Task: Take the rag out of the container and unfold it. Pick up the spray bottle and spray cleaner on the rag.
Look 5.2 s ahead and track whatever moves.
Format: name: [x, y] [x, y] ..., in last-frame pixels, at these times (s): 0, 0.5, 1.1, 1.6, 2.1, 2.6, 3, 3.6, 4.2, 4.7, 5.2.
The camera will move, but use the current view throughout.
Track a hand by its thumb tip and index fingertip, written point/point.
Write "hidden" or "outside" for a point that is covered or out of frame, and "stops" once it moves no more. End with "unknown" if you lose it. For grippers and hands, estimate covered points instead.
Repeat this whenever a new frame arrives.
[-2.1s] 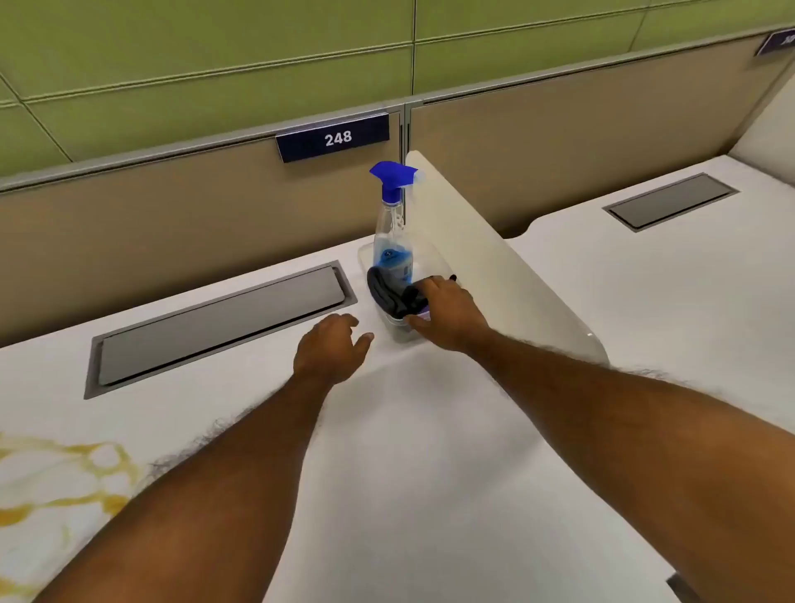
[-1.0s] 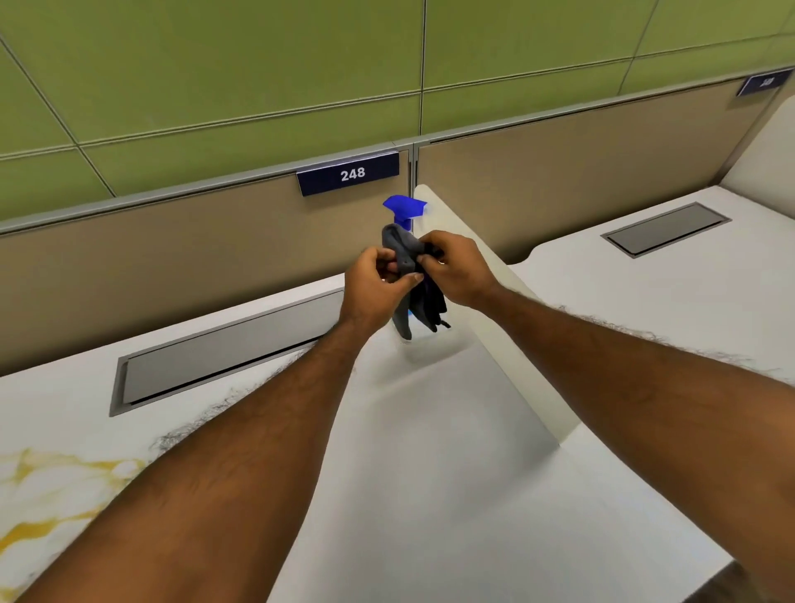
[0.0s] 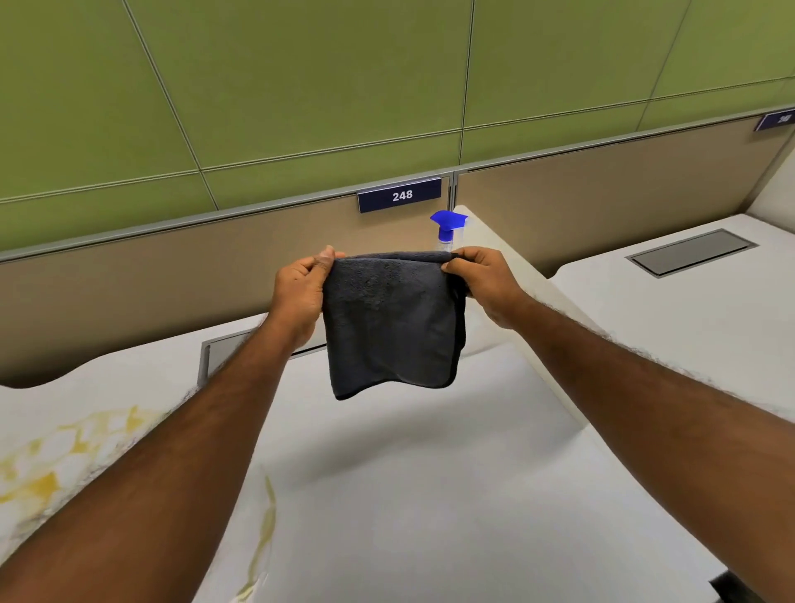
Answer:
dark gray and purple rag: [393, 322] [393, 337] [370, 317] [363, 308] [355, 307] [352, 319] [346, 329] [341, 342] [348, 340] [367, 339] [378, 341]
spray bottle of blue cleaner: [447, 234] [447, 234] [447, 234] [442, 250] [448, 234] [461, 271] [441, 418] [436, 440] [443, 434] [475, 361] [481, 343]
left hand: [331, 248]/[348, 257] [333, 273]/[346, 263] [328, 268]/[338, 257] [314, 259]/[324, 248] [301, 255]/[311, 241] [295, 258]/[304, 246] [290, 258]/[306, 253] [292, 271]/[311, 266] [304, 267]/[322, 261] [327, 273]/[341, 268] [338, 280]/[350, 275]
right hand: [447, 263]/[438, 264] [429, 315]/[416, 313] [453, 273]/[471, 270] [428, 249]/[440, 244] [437, 229]/[440, 220] [435, 240]/[464, 206] [409, 382]/[395, 360] [398, 414]/[383, 388] [410, 411]/[390, 376] [454, 335]/[458, 337] [466, 312]/[471, 312]

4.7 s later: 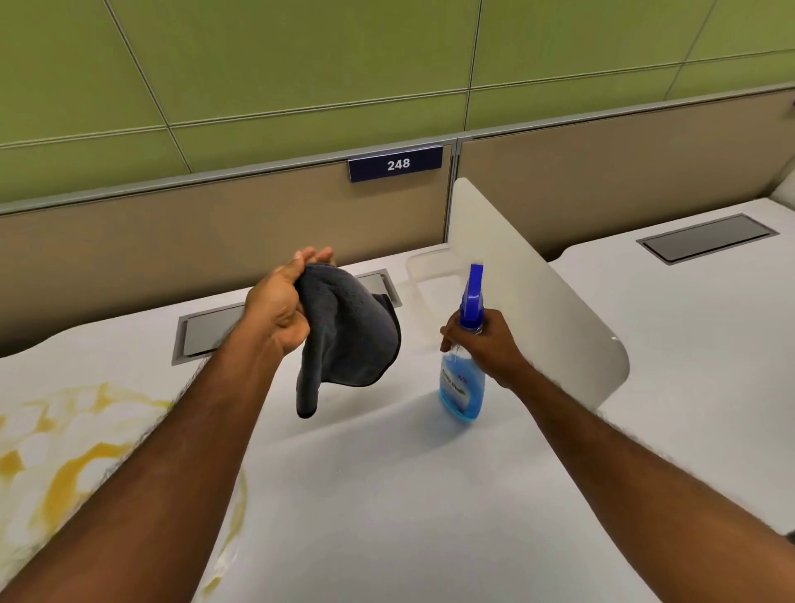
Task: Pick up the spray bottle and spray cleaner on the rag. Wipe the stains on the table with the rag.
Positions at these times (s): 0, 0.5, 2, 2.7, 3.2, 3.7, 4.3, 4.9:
dark gray and purple rag: [345, 329] [359, 332] [192, 480] [89, 460] [176, 518] [186, 521] [205, 503] [165, 548]
spray bottle of blue cleaner: [465, 356] [474, 334] [493, 335] stops
left hand: [301, 254]/[317, 249] [315, 261]/[329, 256] [83, 413]/[114, 393] outside/[0, 462] outside outside/[96, 585] outside outside
right hand: [443, 328]/[448, 330] [459, 301]/[465, 300] [192, 468]/[209, 437] [137, 437]/[134, 424] [238, 550]/[229, 534] [165, 544]/[186, 491] [147, 544]/[178, 479] outside/[137, 530]

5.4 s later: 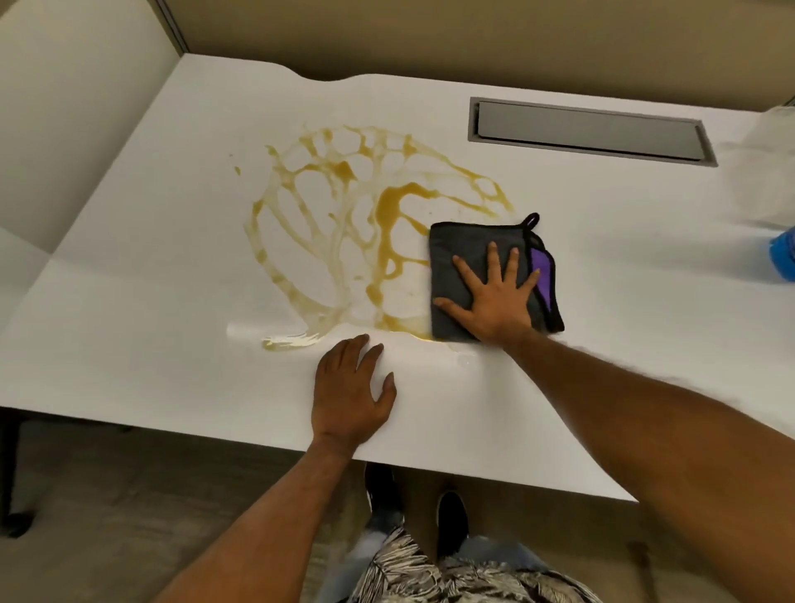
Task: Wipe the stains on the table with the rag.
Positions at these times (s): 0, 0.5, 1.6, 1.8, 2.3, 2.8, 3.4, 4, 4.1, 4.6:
dark gray and purple rag: [492, 281] [479, 298] [471, 323] [447, 296] [434, 281] [441, 286] [420, 291] [411, 307] [428, 302] [414, 288]
left hand: [388, 378]/[375, 350] [388, 379]/[374, 347] [376, 389]/[372, 357] [375, 392]/[372, 358] [350, 408]/[354, 372] [352, 406]/[361, 365] [353, 406]/[362, 365] [338, 408]/[351, 383] [329, 404]/[345, 382] [223, 269]/[230, 249]
right hand: [442, 299]/[460, 258] [440, 327]/[443, 283] [429, 335]/[446, 297] [393, 308]/[419, 272] [379, 291]/[407, 256] [382, 289]/[420, 257] [367, 301]/[392, 262] [369, 311]/[395, 280] [382, 297]/[416, 270] [365, 280]/[403, 254]

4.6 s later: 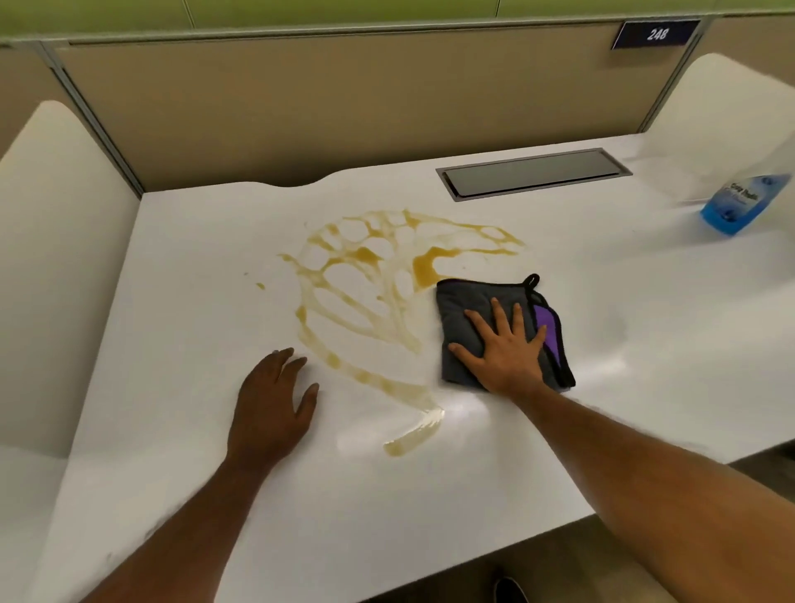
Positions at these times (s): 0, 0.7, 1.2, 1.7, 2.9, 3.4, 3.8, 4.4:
dark gray and purple rag: [502, 334] [465, 327] [454, 321] [452, 304] [432, 355] [417, 366] [417, 373] [387, 364]
right hand: [454, 344]/[471, 308] [428, 345]/[434, 306] [423, 349]/[420, 309] [424, 318]/[420, 293] [404, 393]/[393, 350] [376, 403]/[378, 352] [366, 408]/[377, 354] [353, 411]/[347, 354]

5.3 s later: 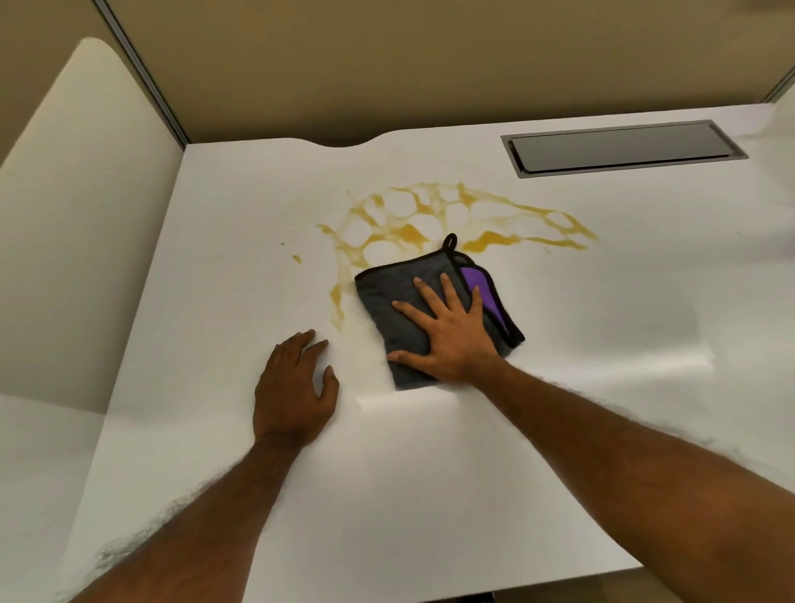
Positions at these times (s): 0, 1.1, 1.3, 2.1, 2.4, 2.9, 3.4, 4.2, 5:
dark gray and purple rag: [436, 317] [415, 275] [369, 290] [384, 247] [365, 255] [334, 245] [349, 253] [365, 241] [445, 244]
left hand: [329, 371]/[322, 344] [321, 359]/[299, 333] [324, 360]/[298, 333] [282, 306]/[270, 287] [279, 308]/[269, 287] [277, 306]/[267, 285] [279, 307]/[268, 287] [277, 308]/[267, 289] [279, 311]/[270, 296]
right hand: [393, 352]/[399, 297] [366, 303]/[381, 258] [315, 326]/[329, 276] [335, 269]/[350, 234] [328, 282]/[333, 247] [299, 270]/[302, 238] [316, 280]/[315, 247] [315, 267]/[330, 230] [400, 257]/[419, 226]

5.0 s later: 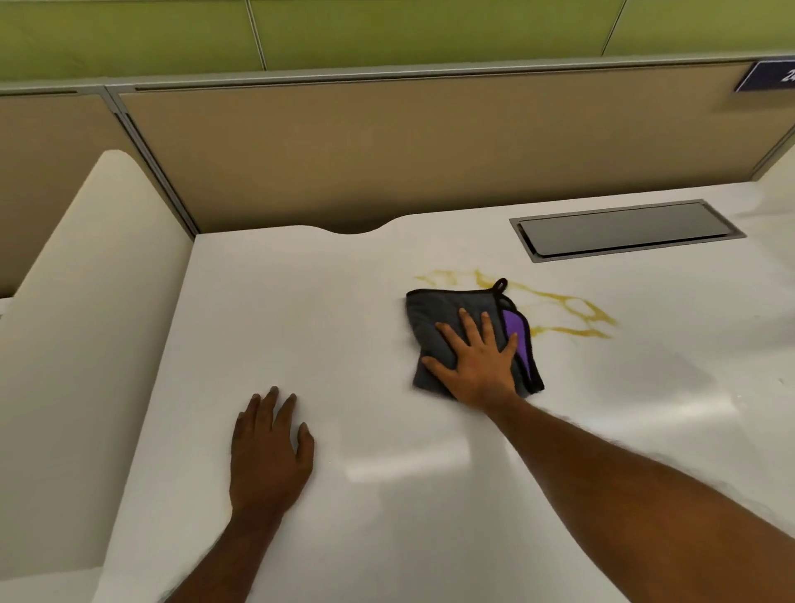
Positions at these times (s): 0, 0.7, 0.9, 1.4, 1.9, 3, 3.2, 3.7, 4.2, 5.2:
dark gray and purple rag: [472, 342] [458, 328] [485, 327] [506, 318] [489, 300] [457, 317] [516, 308] [523, 319] [549, 316] [583, 333]
left hand: [302, 428]/[289, 404] [389, 384]/[370, 358] [392, 383]/[372, 360] [394, 379]/[375, 353] [399, 357]/[380, 332] [397, 356]/[379, 333] [398, 355]/[380, 332] [396, 355]/[379, 334] [397, 355]/[380, 334] [402, 359]/[381, 335]
right hand: [427, 357]/[442, 321] [415, 352]/[424, 311] [451, 347]/[455, 310] [463, 331]/[477, 298] [440, 299]/[466, 274] [423, 342]/[423, 305] [473, 321]/[485, 291] [483, 335]/[493, 303] [503, 327]/[518, 297] [548, 352]/[546, 315]

